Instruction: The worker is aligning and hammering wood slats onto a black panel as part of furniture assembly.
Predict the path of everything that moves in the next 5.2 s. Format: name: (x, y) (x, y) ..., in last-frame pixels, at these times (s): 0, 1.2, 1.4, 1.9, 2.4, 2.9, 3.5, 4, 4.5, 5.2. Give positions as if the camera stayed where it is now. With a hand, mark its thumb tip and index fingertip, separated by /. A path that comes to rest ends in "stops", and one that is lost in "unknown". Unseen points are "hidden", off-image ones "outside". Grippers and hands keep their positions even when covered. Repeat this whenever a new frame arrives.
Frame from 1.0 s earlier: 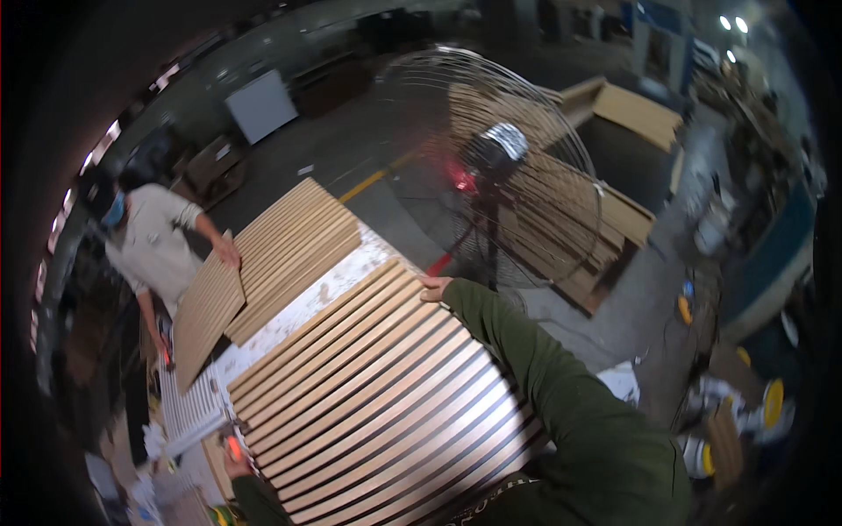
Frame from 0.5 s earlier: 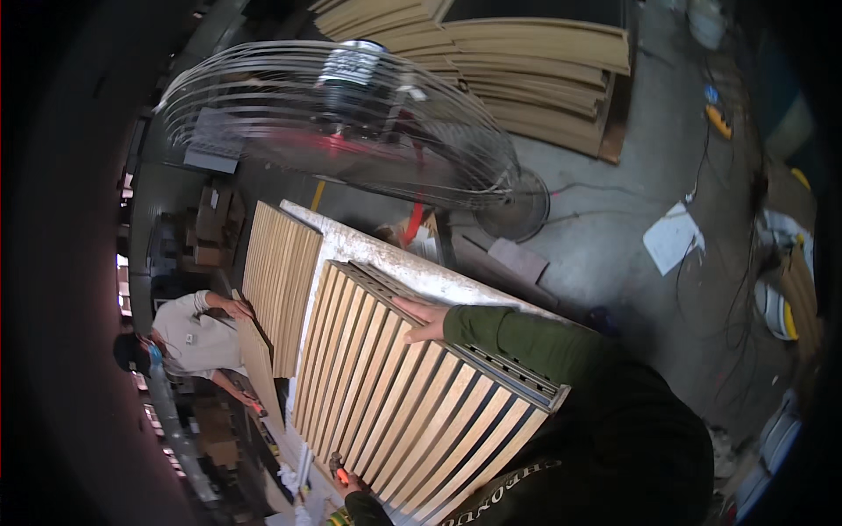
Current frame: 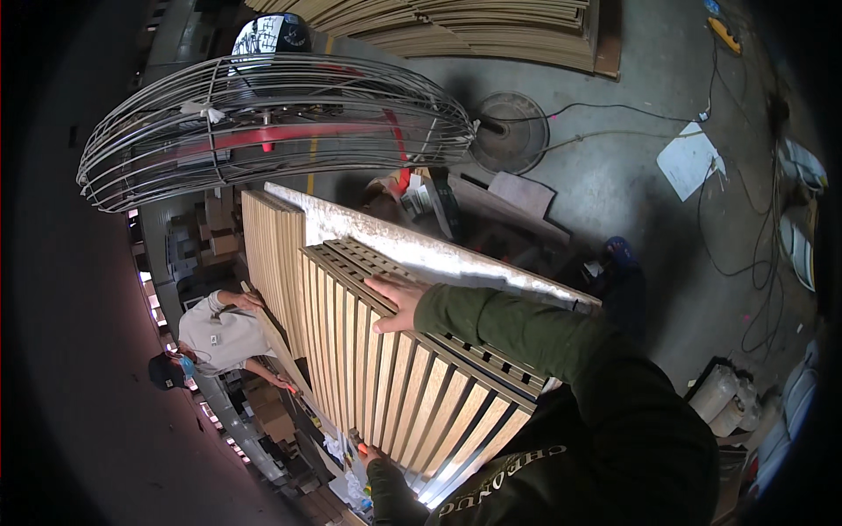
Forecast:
slatted wood panel with black backing: (388, 379) (388, 379) (388, 379) (388, 379) (388, 379) (388, 379) (388, 379) (407, 367) (434, 423) (422, 434)
orange-handled claw hammer: (362, 448) (360, 449) (361, 449) (361, 451) (363, 448) (392, 491) (433, 498) (455, 484) (449, 506) (449, 506)
left hand: (368, 445)/(366, 443) (368, 447)/(362, 445) (368, 447)/(363, 445) (367, 447)/(362, 447) (369, 443)/(370, 445) (403, 478)/(401, 474) (440, 483)/(441, 477) (437, 463)/(435, 454) (471, 502)/(470, 498) (429, 501)/(435, 502)
right hand: (378, 329)/(373, 279) (388, 271)/(376, 271) (386, 275)/(375, 269) (470, 363)/(442, 337) (545, 407)/(515, 384) (545, 378)/(531, 360) (560, 323)/(558, 297) (565, 315)/(562, 301) (617, 352)/(610, 352) (534, 373)/(542, 328)

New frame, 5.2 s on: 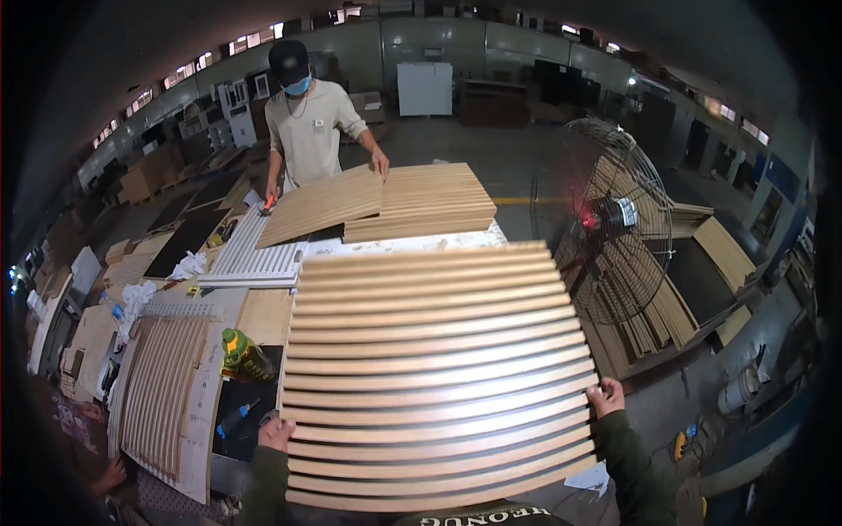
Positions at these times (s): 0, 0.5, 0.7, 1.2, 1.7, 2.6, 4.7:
slatted wood panel with black backing: (437, 375) (423, 302) (425, 345) (428, 353) (431, 343) (447, 330) (449, 348)
left hand: (291, 423)/(288, 432) (274, 354)/(277, 363) (293, 391)/(296, 397) (303, 381)/(299, 388) (313, 417)/(305, 403) (281, 394)/(279, 391) (251, 342)/(255, 342)
right hand: (590, 387)/(603, 375) (614, 335)/(609, 336) (586, 360)/(583, 367) (577, 347)/(570, 349) (574, 383)/(578, 369) (581, 382)/(574, 373) (506, 518)/(511, 519)

